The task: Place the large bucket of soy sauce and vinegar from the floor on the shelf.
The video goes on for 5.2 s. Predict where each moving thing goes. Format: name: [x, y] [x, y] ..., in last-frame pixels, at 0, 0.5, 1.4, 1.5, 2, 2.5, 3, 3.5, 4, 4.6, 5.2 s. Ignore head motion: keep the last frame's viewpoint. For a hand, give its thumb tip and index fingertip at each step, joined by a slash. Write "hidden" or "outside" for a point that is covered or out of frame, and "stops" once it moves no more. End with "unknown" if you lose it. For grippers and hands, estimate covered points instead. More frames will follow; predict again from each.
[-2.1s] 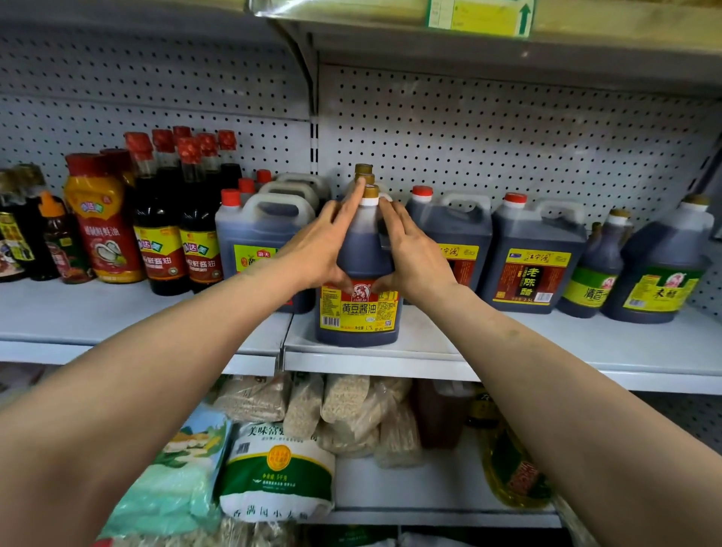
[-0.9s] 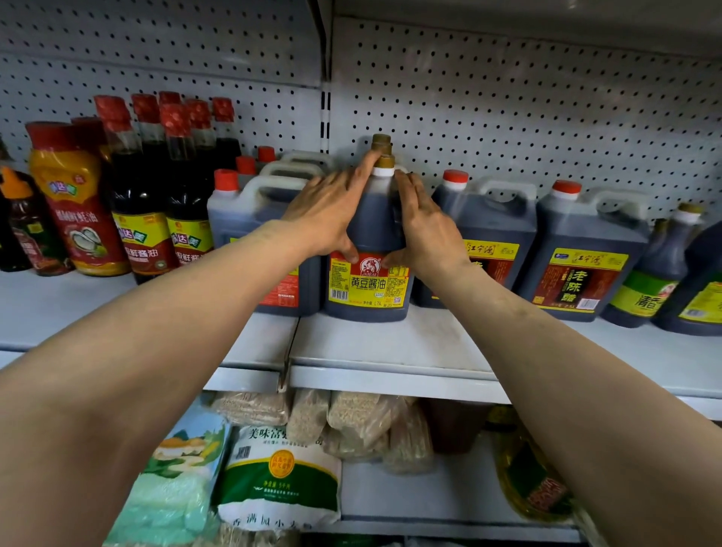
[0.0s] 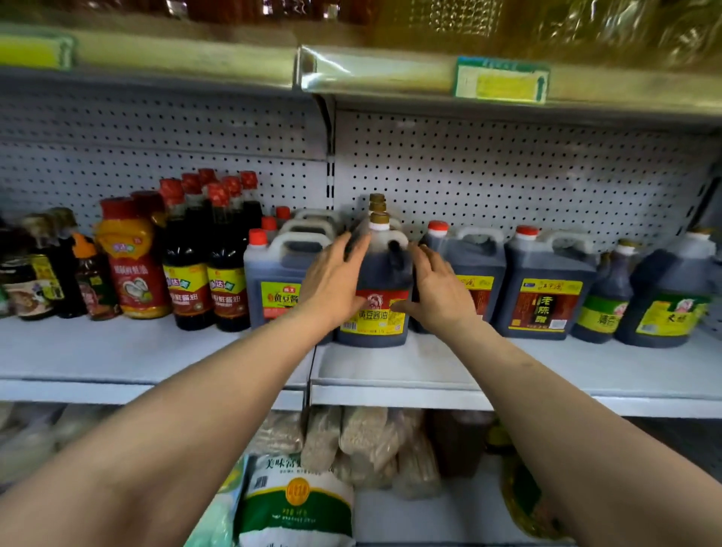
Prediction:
gold-capped soy sauce jug: [376, 288] [365, 275] stops
red-capped vinegar jug: hidden hidden outside outside outside outside outside outside outside outside [470, 355]
left hand: [364, 300]/[363, 229] [317, 446]/[297, 398] outside outside outside outside outside outside outside outside [447, 301]/[430, 272]
right hand: [391, 304]/[414, 241] [361, 461]/[394, 388] outside outside outside outside outside outside outside outside [501, 260]/[507, 289]

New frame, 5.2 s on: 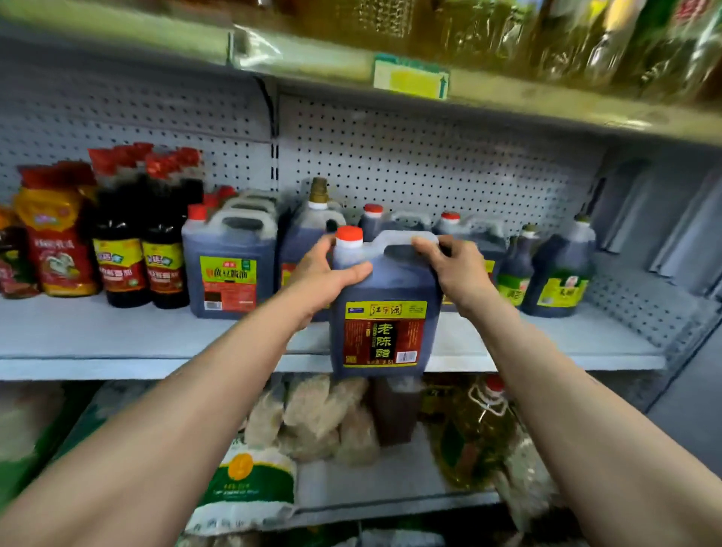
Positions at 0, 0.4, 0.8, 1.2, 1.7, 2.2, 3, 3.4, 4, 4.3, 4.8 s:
red-capped vinegar jug: [385, 310] [399, 291] [396, 291] [392, 280] [385, 271] [389, 272] [394, 227] stops
left hand: [371, 269]/[357, 244] [394, 261]/[374, 234] [392, 294]/[379, 221] [389, 282]/[370, 215] [383, 270]/[364, 207] [368, 278]/[350, 202] outside outside outside outside outside
right hand: [416, 233]/[424, 261] [428, 252]/[436, 240] [419, 298]/[437, 220] [414, 287]/[426, 220] [405, 276]/[417, 213] [410, 289]/[432, 226] outside outside outside outside outside

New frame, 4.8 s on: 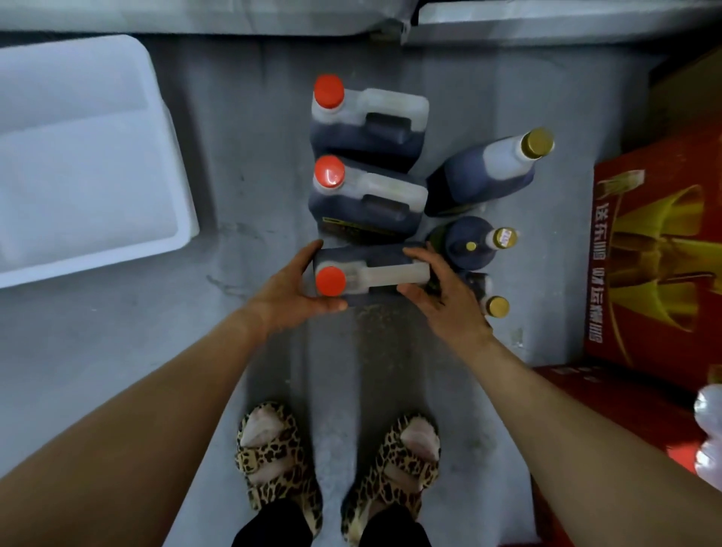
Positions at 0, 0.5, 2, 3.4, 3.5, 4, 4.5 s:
red-capped vinegar jug: [370, 274] [367, 311] hidden hidden hidden hidden hidden
left hand: [343, 304]/[320, 241] [335, 309]/[327, 272] unknown
right hand: [400, 285]/[404, 253] [399, 288]/[406, 268] unknown

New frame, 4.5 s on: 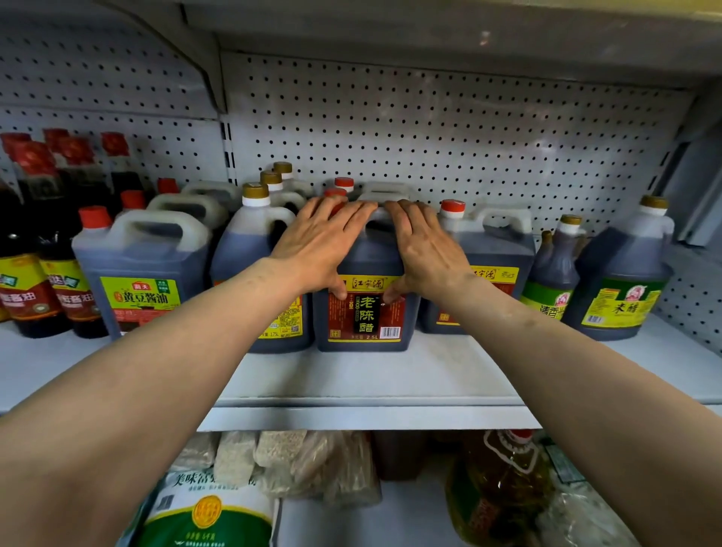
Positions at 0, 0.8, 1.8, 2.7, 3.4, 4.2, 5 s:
red-capped vinegar jug: [370, 192] [376, 189] [356, 194] stops
left hand: [345, 301]/[367, 199] [357, 170]/[349, 190] [350, 168]/[348, 193] [336, 192]/[314, 159] outside/[59, 492] outside outside
right hand: [383, 302]/[394, 202] [395, 158]/[403, 156] [364, 159]/[376, 184] [386, 184]/[397, 148] outside/[183, 476] outside outside

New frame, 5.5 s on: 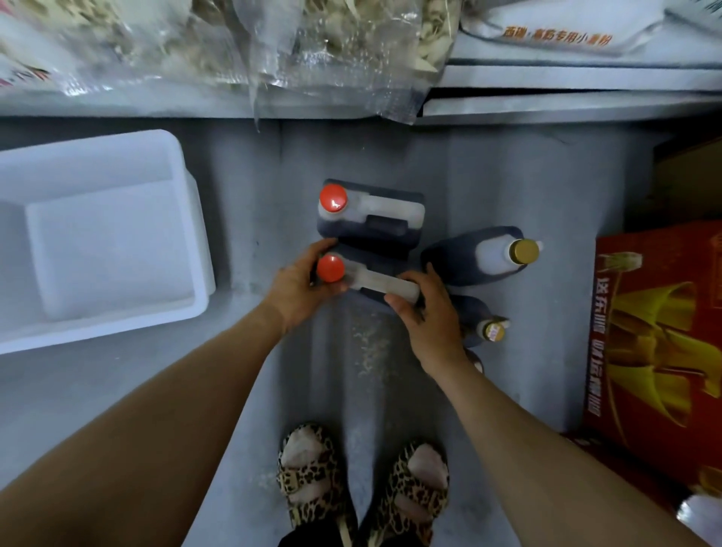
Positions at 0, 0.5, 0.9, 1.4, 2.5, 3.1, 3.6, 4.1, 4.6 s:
red-capped vinegar jug: [367, 279] [358, 335] [444, 540] hidden hidden hidden hidden hidden hidden
left hand: [345, 286]/[334, 241] [332, 310]/[325, 278] [316, 414]/[309, 302] unknown
right hand: [389, 293]/[396, 280] [386, 311]/[402, 298] [612, 401]/[607, 308] unknown

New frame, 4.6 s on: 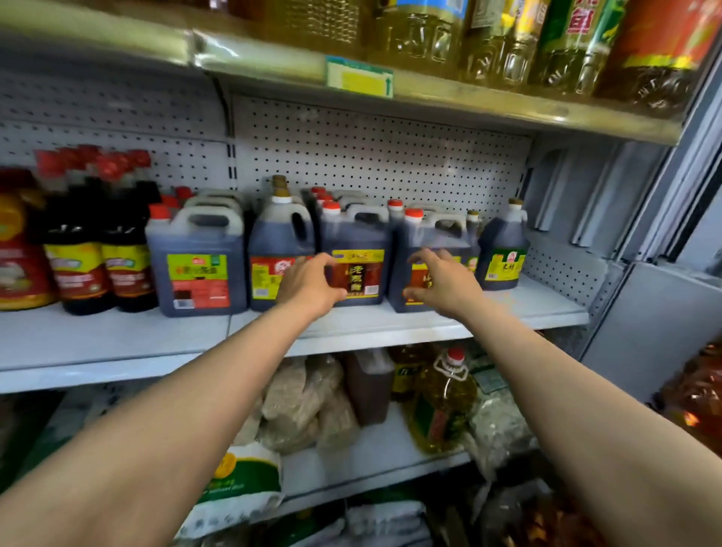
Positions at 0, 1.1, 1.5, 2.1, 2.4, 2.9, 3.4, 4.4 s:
red-capped vinegar jug: outside outside outside outside outside outside outside [421, 296]
left hand: [345, 293]/[333, 263] outside outside outside outside outside outside [414, 238]/[395, 239]
right hand: [406, 294]/[413, 262] outside outside outside outside outside outside [450, 233]/[455, 243]

